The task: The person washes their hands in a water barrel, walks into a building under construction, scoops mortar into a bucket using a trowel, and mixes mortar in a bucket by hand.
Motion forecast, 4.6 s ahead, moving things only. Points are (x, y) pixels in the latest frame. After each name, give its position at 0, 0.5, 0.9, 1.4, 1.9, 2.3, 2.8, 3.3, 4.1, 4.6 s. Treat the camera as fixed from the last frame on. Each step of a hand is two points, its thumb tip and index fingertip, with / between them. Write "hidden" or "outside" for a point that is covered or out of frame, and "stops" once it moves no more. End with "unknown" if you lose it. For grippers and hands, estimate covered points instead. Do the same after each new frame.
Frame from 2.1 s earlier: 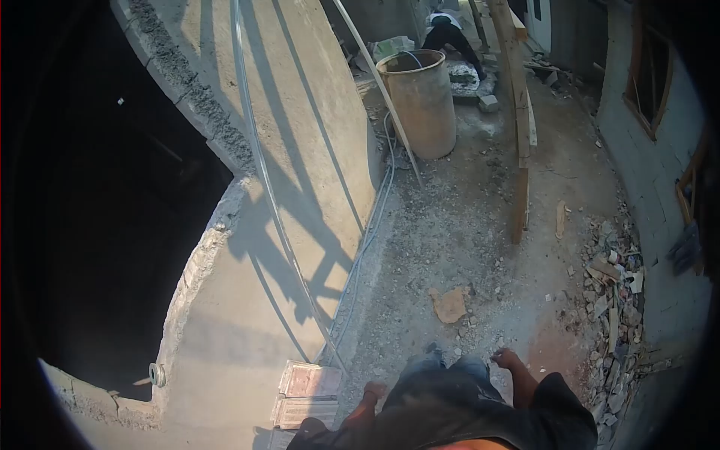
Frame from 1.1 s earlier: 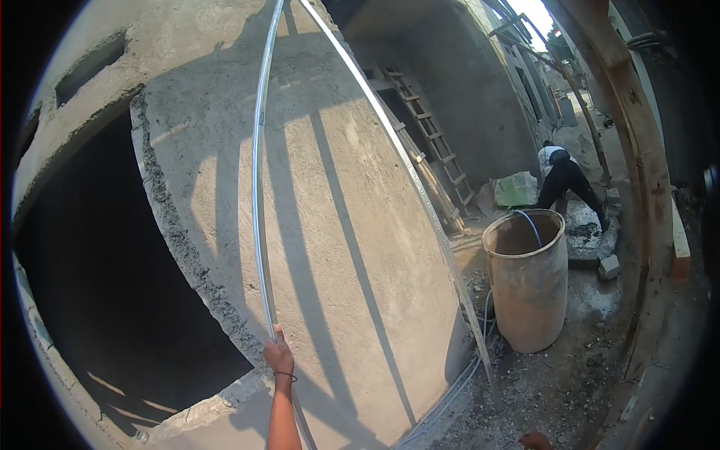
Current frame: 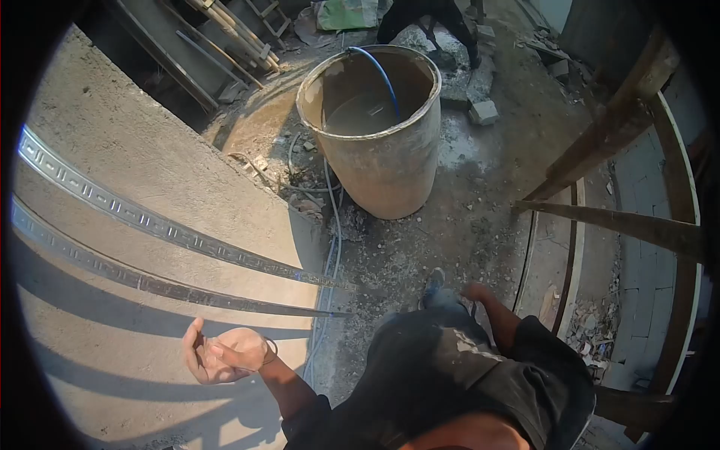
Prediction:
left hand: (213, 330)/(186, 320) (387, 155)/(380, 147) (349, 97)/(349, 100) (330, 174)/(325, 185) (312, 74)/(312, 79) (338, 108)/(347, 109) (334, 134)/(340, 136) (352, 100)/(346, 101) (322, 71)/(329, 72) (354, 78)/(355, 88)
right hand: (458, 290)/(463, 288) (424, 144)/(421, 147) (372, 74)/(369, 82) (381, 136)/(378, 139) (307, 71)/(300, 77) (341, 109)/(338, 113) (359, 107)/(362, 111) (345, 87)/(340, 90) (335, 56)/(336, 59) (318, 93)/(319, 95)

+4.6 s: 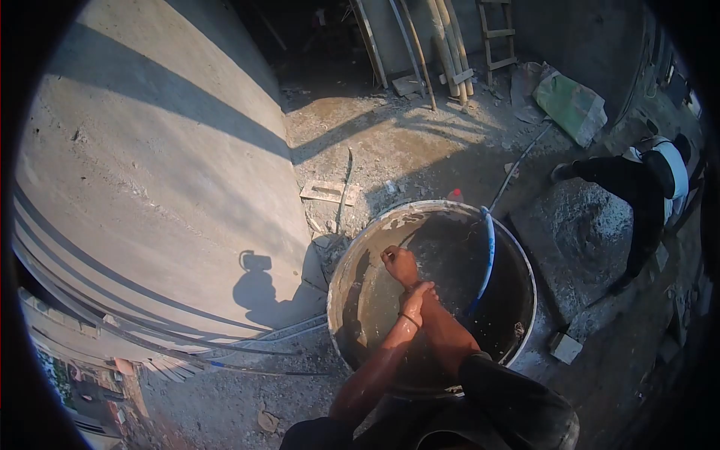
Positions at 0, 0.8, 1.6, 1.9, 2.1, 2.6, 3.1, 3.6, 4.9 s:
left hand: (429, 280)/(425, 283) (423, 296)/(426, 273) (282, 384)/(283, 377) (208, 408)/(219, 387) (229, 422)/(237, 409) unknown
right hand: (383, 251)/(387, 250) (414, 268)/(418, 268) (404, 319)/(403, 310) (324, 325)/(320, 324) (242, 398)/(244, 390) (194, 440)/(189, 428) (159, 428)/(159, 421) (146, 447)/(152, 449) (93, 382)/(91, 384)

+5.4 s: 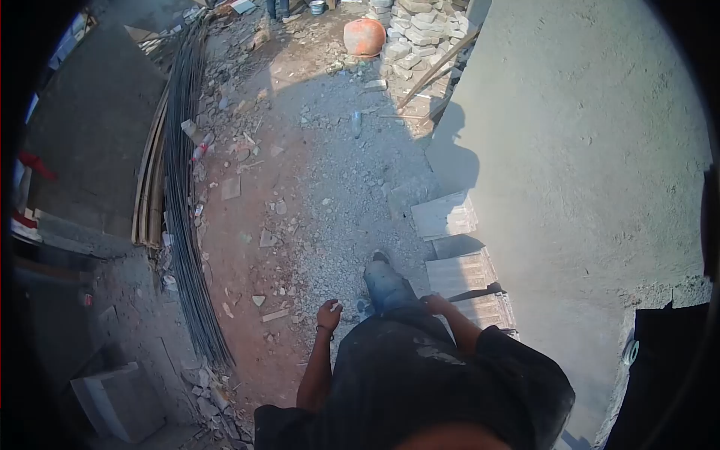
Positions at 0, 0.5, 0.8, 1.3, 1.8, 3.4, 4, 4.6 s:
left hand: (339, 303)/(335, 297) (274, 188)/(273, 189) (276, 201)/(276, 205) (260, 58)/(259, 59) (284, 36)/(284, 40) outside outside outside
right hand: (420, 304)/(420, 299) (381, 172)/(386, 174) (304, 63)/(303, 65) (356, 89)/(361, 92) (335, 9)/(338, 11) outside outside outside

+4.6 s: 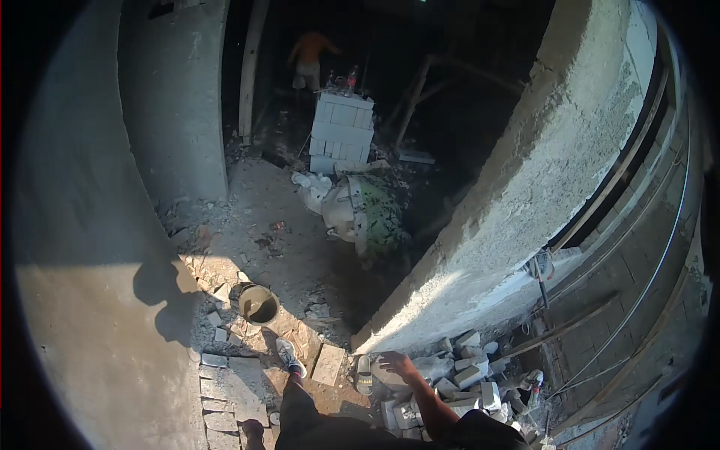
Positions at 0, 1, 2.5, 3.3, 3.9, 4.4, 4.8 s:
left hand: (258, 423)/(256, 423) (291, 236)/(295, 232) (407, 174)/(407, 177) (430, 157)/(430, 158) (412, 158)/(411, 160) (451, 138)/(452, 142) (443, 150)/(440, 151)
right hand: (391, 357)/(382, 351) (361, 277)/(361, 278) (436, 202)/(436, 206) (457, 159)/(456, 163) (461, 166)/(459, 175) (462, 171)/(464, 178) (467, 183)/(475, 187)

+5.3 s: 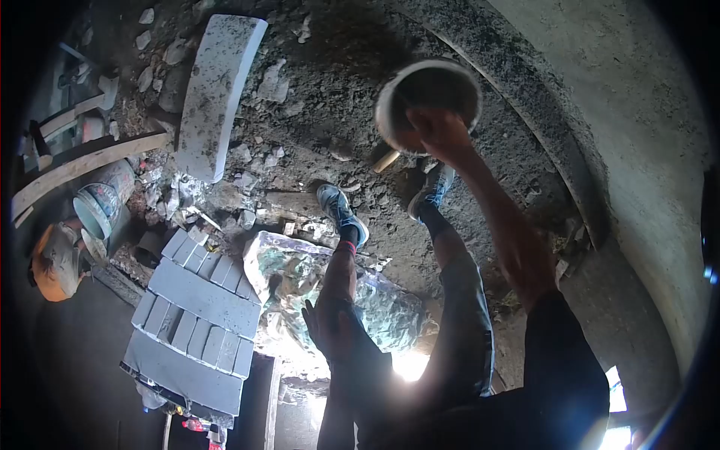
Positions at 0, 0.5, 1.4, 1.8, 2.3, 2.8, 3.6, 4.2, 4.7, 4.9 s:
small orange mortar bucket: (429, 106) (360, 141) stops
wooden-handled trowel: (396, 154) (396, 154) (451, 150) (550, 180) (573, 163) (544, 114) (519, 134) (551, 128) (544, 115) (530, 96)
left hand: (344, 310)/(322, 298) (350, 311)/(328, 299) (339, 305)/(317, 291) (359, 293)/(339, 282) (387, 296)/(372, 282) (376, 299)/(373, 294) (376, 298)/(371, 292) (378, 293)/(376, 288) (388, 297)/(387, 294) (383, 296)/(382, 293)
right hand: (408, 129)/(410, 113) (400, 163)/(397, 160) (464, 179)/(465, 180) (531, 207)/(539, 203) (562, 172)/(561, 170) (534, 133)/(536, 126) (511, 170)/(517, 157) (546, 140)/(544, 139) (536, 122)/(533, 122) (525, 106)/(521, 105)

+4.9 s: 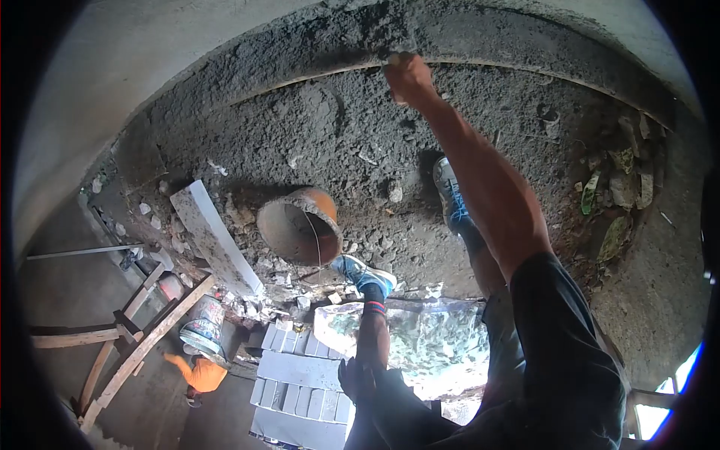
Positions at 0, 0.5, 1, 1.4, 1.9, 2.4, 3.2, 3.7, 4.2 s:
wooden-handled trowel: (396, 40) (329, 134) (277, 235) (394, 69) (339, 90) (335, 79) (369, 98) (401, 46) (270, 222)
left hand: (366, 363)/(364, 361) (363, 367)/(352, 358) (354, 373)/(343, 366) (364, 375)/(348, 372) (359, 383)/(351, 377) (366, 380)/(356, 374) (372, 373)/(363, 367) (370, 366)/(356, 359) (357, 366)/(344, 359)
right hand: (392, 63)/(394, 63) (361, 181)/(360, 163) (324, 268)/(314, 250) (415, 90)/(423, 89) (347, 82)/(351, 101) (341, 98)/(347, 100) (390, 131)/(390, 127) (411, 57)/(414, 67) (319, 233)/(303, 217)

